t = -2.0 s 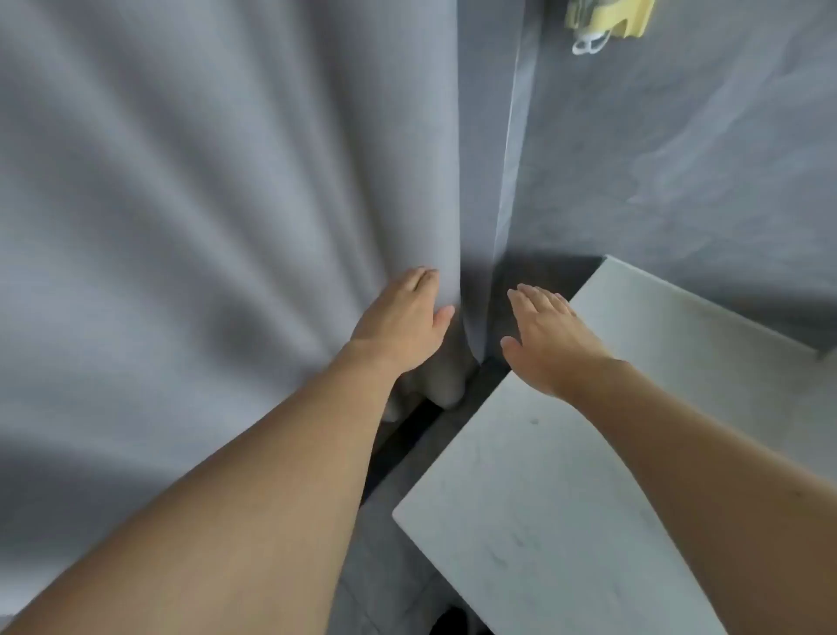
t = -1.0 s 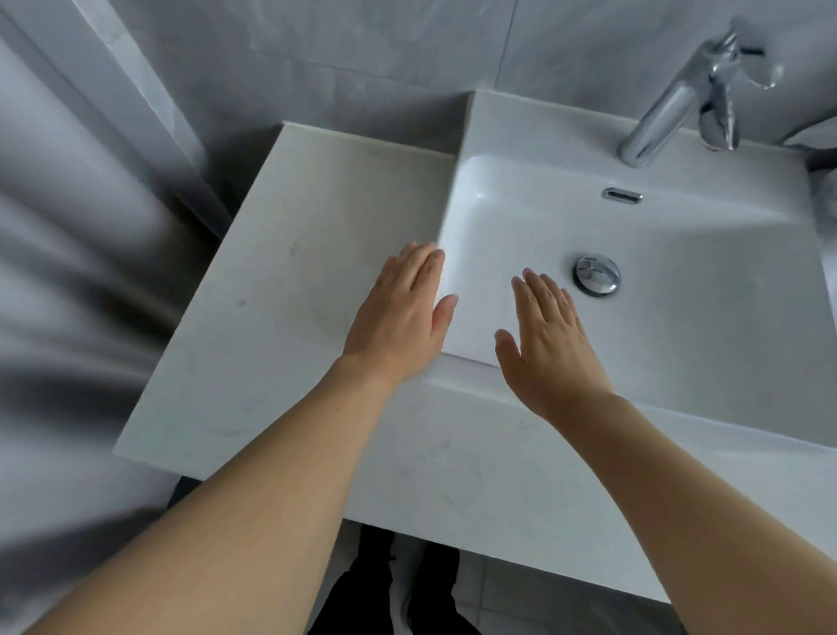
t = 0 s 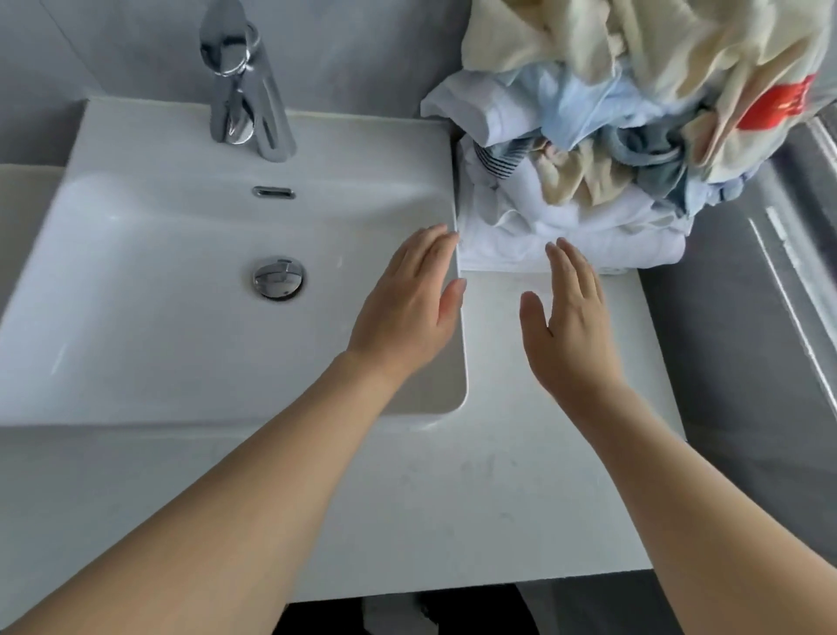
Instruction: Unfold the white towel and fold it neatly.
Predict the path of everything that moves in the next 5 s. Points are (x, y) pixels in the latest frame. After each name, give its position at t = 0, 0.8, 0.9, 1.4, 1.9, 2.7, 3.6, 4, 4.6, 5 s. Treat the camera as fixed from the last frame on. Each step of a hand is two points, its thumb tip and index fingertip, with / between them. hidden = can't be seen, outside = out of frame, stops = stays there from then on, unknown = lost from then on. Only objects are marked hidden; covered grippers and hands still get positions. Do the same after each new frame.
cream towel with red print: (660, 52) (660, 52) (660, 52) (654, 35) (685, 67) (760, 115) (540, 327) (540, 324) (557, 353) (557, 353)
left hand: (452, 280)/(441, 240) (612, 98)/(608, 45) (631, 70)/(629, 6) (593, 39)/(581, 8) (633, 82)/(624, 16) (696, 129)/(728, 123) (497, 348)/(500, 290) (501, 349)/(496, 289) (577, 267)/(572, 208) (613, 110)/(609, 28)
right hand: (533, 291)/(555, 244) (715, 104)/(746, 39) (718, 83)/(762, 19) (707, 49)/(717, 33) (732, 101)/(751, 33) (755, 97)/(836, 111) (562, 336)/(568, 300) (563, 335)/(567, 300) (634, 268)/(640, 230) (699, 122)/(720, 78)

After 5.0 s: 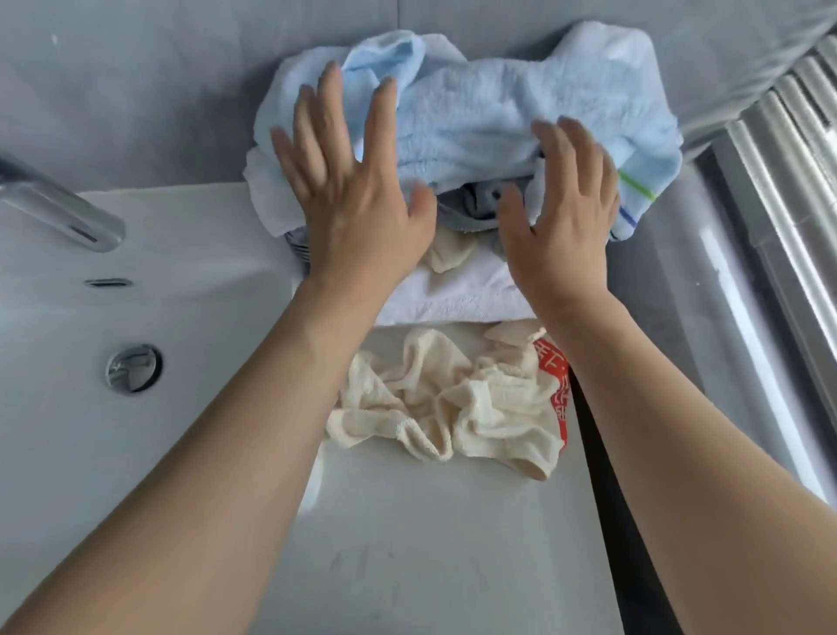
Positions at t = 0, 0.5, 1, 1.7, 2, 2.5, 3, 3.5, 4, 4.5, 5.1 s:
light blue striped towel: (471, 118) (485, 119) (461, 290) (448, 372) (442, 364) (458, 375) stops
plain white towel: (272, 194) (272, 194) (272, 194) (272, 194) (272, 194) (470, 125) (487, 73) (466, 138) (487, 211) (533, 322) (434, 394)
left hand: (403, 186)/(378, 89) (411, 121)/(419, 96) (424, 301)/(491, 246) (410, 382)/(416, 341) (398, 359)/(409, 343) (454, 185)/(413, 82) (417, 80)/(423, 35) (395, 181)/(383, 176) (481, 315)/(452, 289) (473, 394)/(494, 359) (388, 405)/(402, 344)
right hand: (517, 187)/(541, 126) (525, 146)/(546, 111) (639, 139)/(632, 127) (473, 381)/(487, 338) (482, 349)/(482, 340) (508, 175)/(549, 104) (497, 136)/(563, 32) (505, 165)/(532, 115) (605, 115)/(593, 101) (653, 261)/(677, 226) (449, 413)/(464, 356)

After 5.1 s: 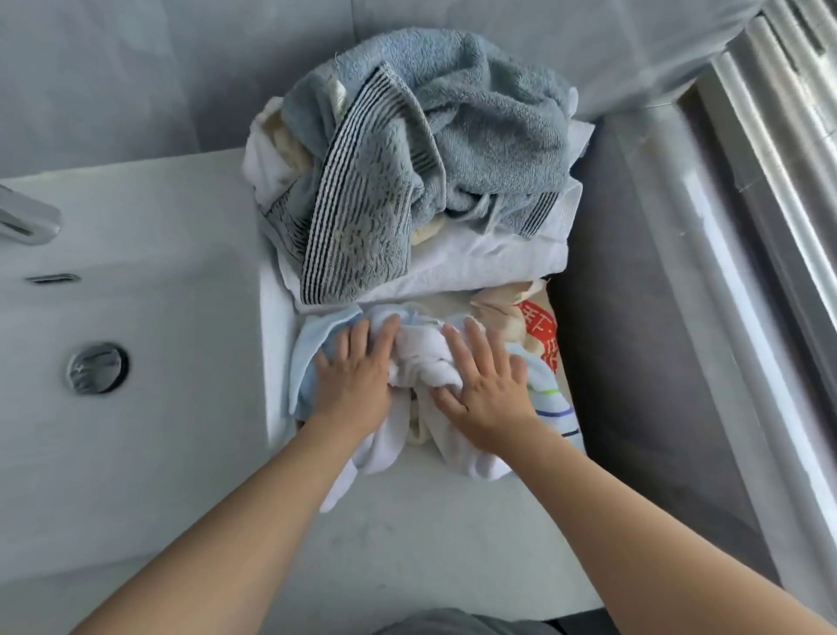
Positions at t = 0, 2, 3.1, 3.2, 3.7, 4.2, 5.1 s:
plain white towel: (421, 367) (337, 496) stops
gray towel with dark stripes: (425, 151) (464, 355) (534, 521) stops
beige towel: (288, 144) (288, 144) (406, 98) (406, 130) (459, 107) (433, 418) (389, 488)
white textured towel: hidden (465, 216) (465, 216) (465, 216) (465, 216) (465, 216) (400, 172)
left hand: (375, 382)/(385, 318) (390, 299)/(413, 296) (395, 144)/(394, 155) (367, 164)/(351, 166) (397, 185)/(363, 180) (388, 396)/(378, 359) (355, 105)/(346, 97)
right hand: (438, 385)/(449, 326) (532, 238)/(495, 216) (426, 147)/(489, 28) (440, 150)/(462, 57) (505, 96)/(540, 78) (466, 380)/(475, 341) (436, 224)/(475, 149)

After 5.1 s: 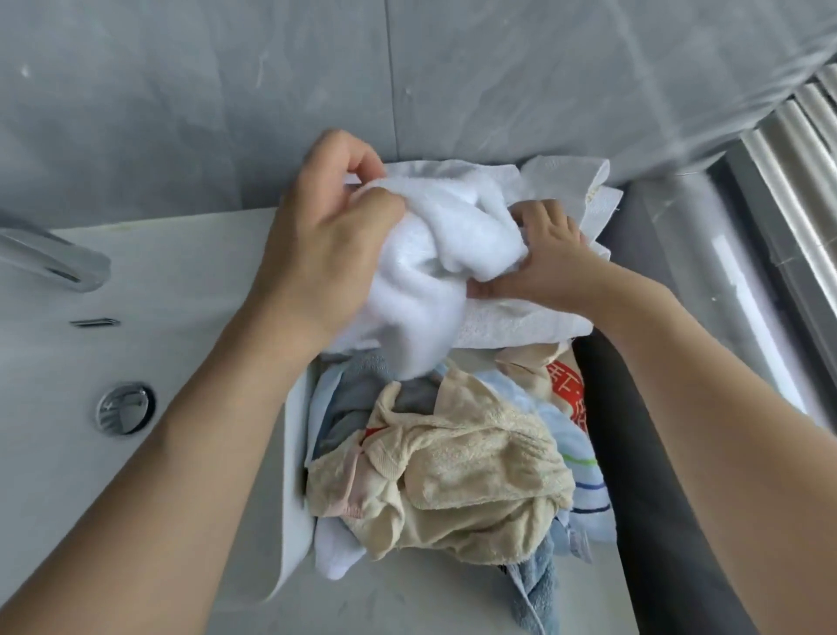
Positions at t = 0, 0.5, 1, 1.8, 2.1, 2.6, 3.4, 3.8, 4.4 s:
white textured towel: (432, 255) (435, 338) (452, 461) (541, 542) stops
plain white towel: hidden (417, 280) (417, 280) (417, 280) (462, 231) (434, 376) (465, 561) stops
white towel with gold hotel logo: (573, 194) (573, 194) (573, 194) (573, 194) (573, 194) (573, 194) (573, 194) (451, 225) (433, 262)
left hand: (393, 197)/(386, 191) (409, 388)/(389, 365) (396, 438)/(386, 405) (436, 340)/(396, 313) (412, 245)/(395, 212) (418, 305)/(428, 324) (397, 372)/(382, 334) (407, 265)/(371, 233) (387, 231)/(375, 271)
right hand: (462, 292)/(503, 217) (510, 258)/(518, 245) (503, 448)/(509, 416) (498, 336)/(488, 321) (487, 282)/(524, 205) (541, 228)/(559, 230) (508, 381)/(487, 359) (492, 269)/(499, 215) (469, 256)/(475, 170)

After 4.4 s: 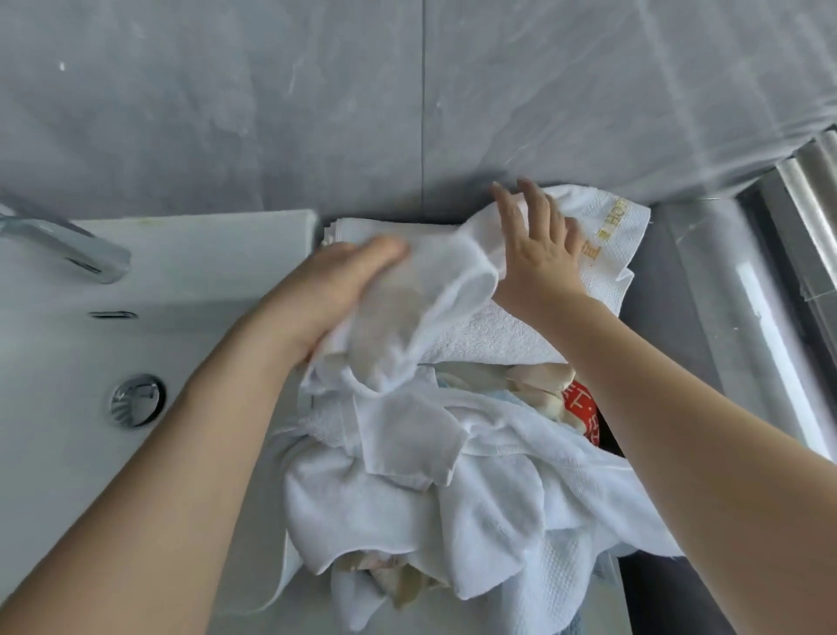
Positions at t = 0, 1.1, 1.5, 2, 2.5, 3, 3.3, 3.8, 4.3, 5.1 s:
white towel with gold hotel logo: (451, 275) (470, 437) (466, 448) (462, 452) (435, 475) (244, 550) (76, 623) outside outside outside
left hand: (409, 243)/(394, 282) (426, 444)/(440, 388) (436, 469)/(419, 418) (421, 453)/(413, 417) (385, 466)/(385, 478) (200, 567)/(209, 545) (42, 626)/(80, 596) outside outside outside
right hand: (487, 270)/(500, 184) (502, 384)/(504, 317) (477, 459)/(492, 398) (484, 451)/(506, 389) (588, 427)/(593, 435) (359, 499)/(372, 481) (209, 589)/(211, 564) outside outside outside

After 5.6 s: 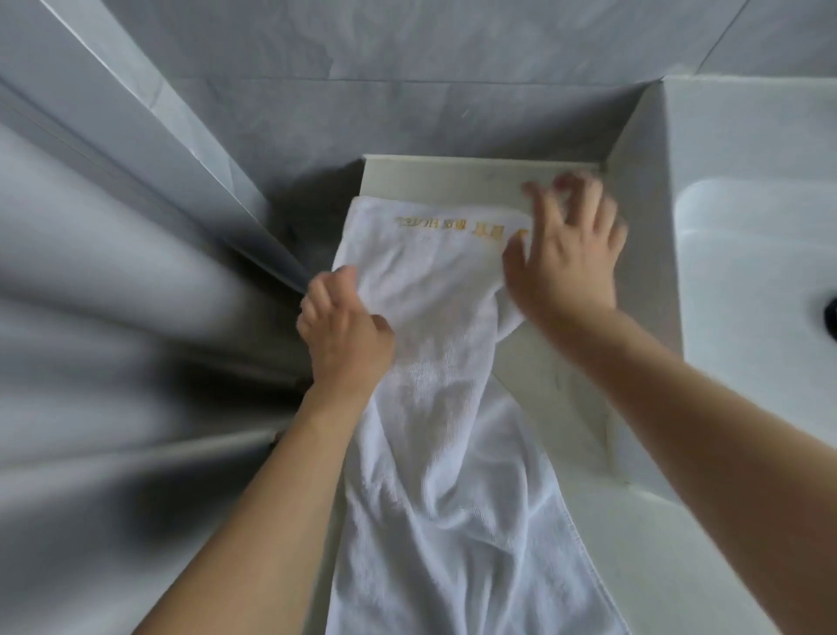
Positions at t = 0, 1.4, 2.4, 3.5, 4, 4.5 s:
white towel with gold hotel logo: (445, 412) (478, 354) (473, 328) (464, 357) (464, 384) (455, 407)
left hand: (363, 323)/(350, 281) (454, 264)/(435, 221) (429, 243)/(405, 200) (430, 346)/(408, 296) (430, 349)/(411, 296) (411, 380)/(388, 330)
right hand: (515, 243)/(531, 186) (523, 239)/(558, 199) (504, 232)/(531, 192) (503, 287)/(524, 245) (477, 378)/(498, 327) (477, 388)/(496, 339)

